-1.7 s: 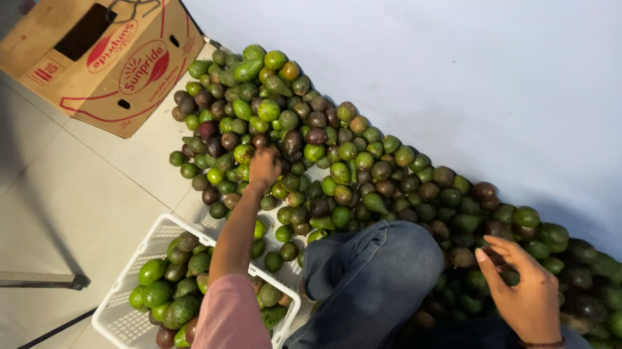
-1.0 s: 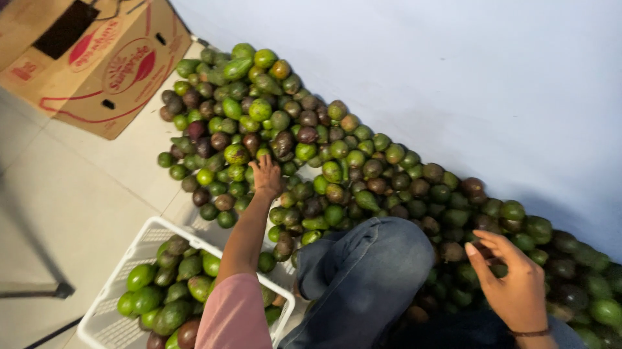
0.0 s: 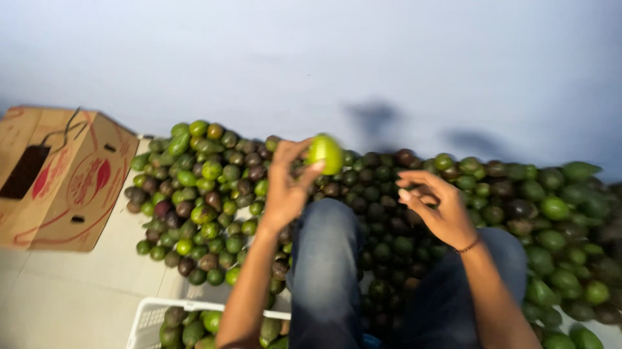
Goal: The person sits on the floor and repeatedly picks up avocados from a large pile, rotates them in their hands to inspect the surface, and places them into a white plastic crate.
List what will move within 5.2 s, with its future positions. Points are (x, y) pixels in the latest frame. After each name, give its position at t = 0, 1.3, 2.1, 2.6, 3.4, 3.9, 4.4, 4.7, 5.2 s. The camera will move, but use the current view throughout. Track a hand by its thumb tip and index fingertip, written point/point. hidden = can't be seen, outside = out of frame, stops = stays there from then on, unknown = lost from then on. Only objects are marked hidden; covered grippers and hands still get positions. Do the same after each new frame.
smooth light green avocado: (325, 154) (423, 164) (429, 175) (427, 174) (428, 172) (431, 167) (417, 180) (415, 191) (424, 168)
left hand: (321, 164)/(312, 139) (411, 170)/(404, 163) (409, 168)/(424, 162) (409, 168)/(428, 170) (416, 174)/(420, 169) (407, 167)/(413, 164) (396, 165)/(405, 163) (398, 162)/(407, 180) (410, 171)/(409, 173)
right hand: (402, 194)/(399, 178) (425, 179)/(424, 154) (431, 182)/(429, 152) (435, 189)/(436, 159) (415, 192)/(436, 156) (434, 175)/(438, 156) (439, 172)/(435, 162) (431, 171)/(419, 166) (441, 173)/(436, 159)

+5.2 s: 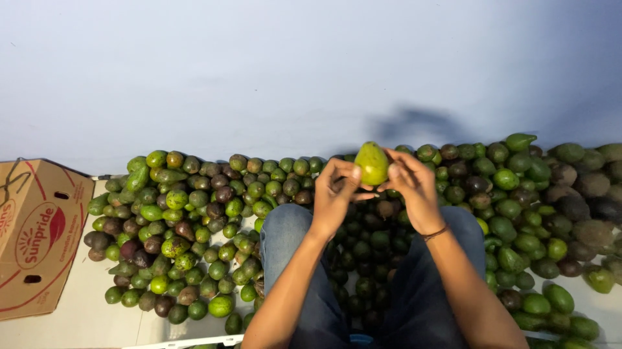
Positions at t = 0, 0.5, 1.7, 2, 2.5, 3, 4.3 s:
left hand: (359, 169)/(360, 171) (356, 168)/(367, 175) (370, 180)/(361, 151) (360, 170)/(359, 158) (376, 182)/(364, 145) (354, 175)/(347, 140) (353, 172)/(375, 174)
right hand: (388, 166)/(383, 154) (376, 177)/(381, 150) (375, 182)/(383, 151) (375, 182)/(390, 147) (385, 174)/(379, 154) (391, 174)/(381, 146) (380, 176)/(373, 156)

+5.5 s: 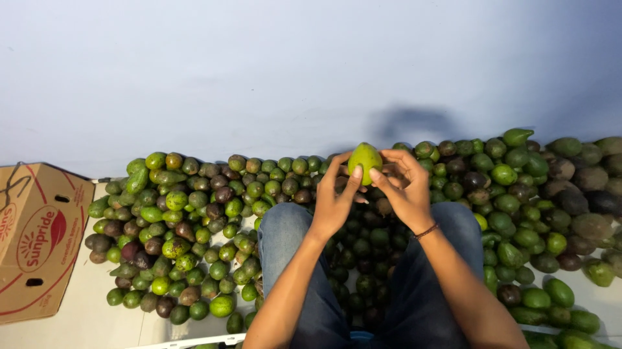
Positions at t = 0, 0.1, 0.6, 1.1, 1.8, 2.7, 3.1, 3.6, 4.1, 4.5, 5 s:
smooth light green avocado: (364, 163) (362, 161) (362, 157) (359, 156) (364, 106) (362, 112) (360, 115) (364, 120) (361, 117) (373, 118) (364, 125)
left hand: (360, 169)/(359, 150) (353, 166)/(357, 148) (348, 166)/(348, 147) (336, 160)/(355, 152) (350, 105)/(356, 92) (351, 109)/(355, 97) (343, 110)/(352, 103) (351, 123)/(359, 111) (352, 115)/(350, 93) (363, 122)/(359, 104) (344, 114)/(356, 110)
right hand: (374, 170)/(379, 153) (381, 165)/(379, 150) (369, 173)/(379, 150) (372, 164)/(368, 144) (367, 113)/(369, 95) (374, 116)/(372, 101) (371, 121)/(371, 106) (369, 128)/(374, 103) (376, 122)/(383, 99) (370, 127)/(384, 100) (377, 120)/(367, 107)

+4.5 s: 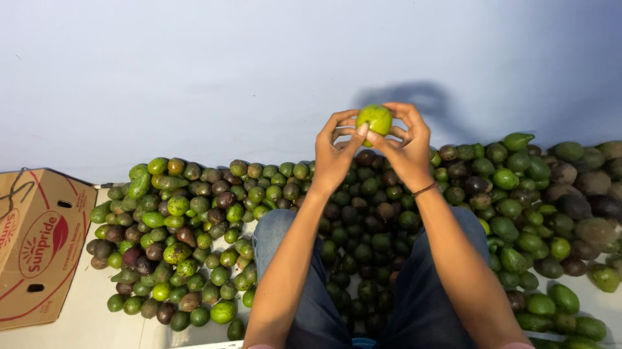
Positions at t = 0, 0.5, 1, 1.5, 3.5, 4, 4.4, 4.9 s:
smooth light green avocado: (374, 122) (365, 129) (417, 146) outside hidden hidden hidden hidden
left hand: (364, 126)/(360, 108) (346, 118)/(358, 115) (382, 140)/(387, 133) (369, 133)/(375, 126) (339, 130)/(344, 122) (326, 121)/(331, 114) (262, 141)/(266, 133) (250, 211)/(245, 205)
right hand: (371, 131)/(385, 104) (378, 124)/(368, 112) (443, 135)/(410, 135) outside unknown

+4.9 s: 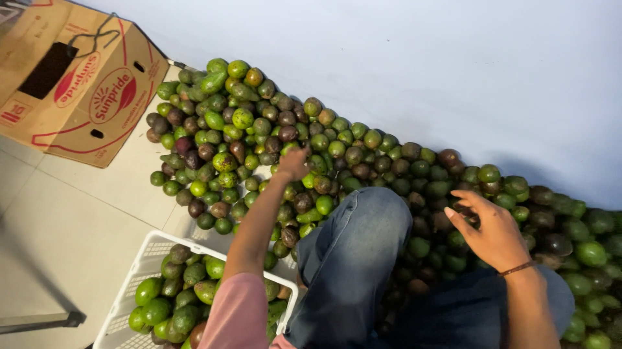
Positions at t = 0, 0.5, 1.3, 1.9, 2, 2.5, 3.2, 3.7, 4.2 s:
scarred green avocado: hidden (307, 180) (614, 85) (560, 110) (563, 104) (557, 116) (563, 128) (562, 130) (559, 134)
left hand: (310, 165)/(308, 156) (319, 166)/(308, 152) (592, 76)/(583, 96) (549, 100)/(543, 104) (550, 96)/(547, 100) (541, 110)/(539, 103) (553, 121)/(554, 114) (557, 130)/(545, 119) (544, 127)/(534, 122)
right hand: (449, 214)/(451, 195) (447, 209)/(449, 190) (608, 126)/outside (549, 123)/(585, 94) (554, 120)/(596, 91) (542, 135)/(593, 97) (545, 146)/(600, 117) (530, 148)/(605, 118) (538, 147)/(608, 121)

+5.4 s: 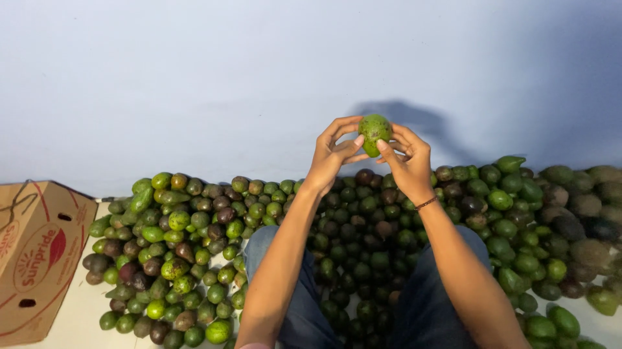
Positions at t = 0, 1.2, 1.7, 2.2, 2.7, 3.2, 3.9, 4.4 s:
left hand: (365, 136)/(365, 117) (359, 129)/(359, 123) (366, 135)/(357, 138) (356, 127)/(367, 141) (357, 131)/(376, 137) (374, 142)/(371, 139) (361, 135)/(360, 134) (363, 133)/(363, 146)
right hand: (381, 142)/(382, 124) (371, 150)/(372, 125) (375, 144)/(374, 124) (380, 146)/(367, 129) (388, 144)/(375, 128) (368, 157)/(387, 133) (381, 157)/(386, 130) (380, 152)/(380, 120)

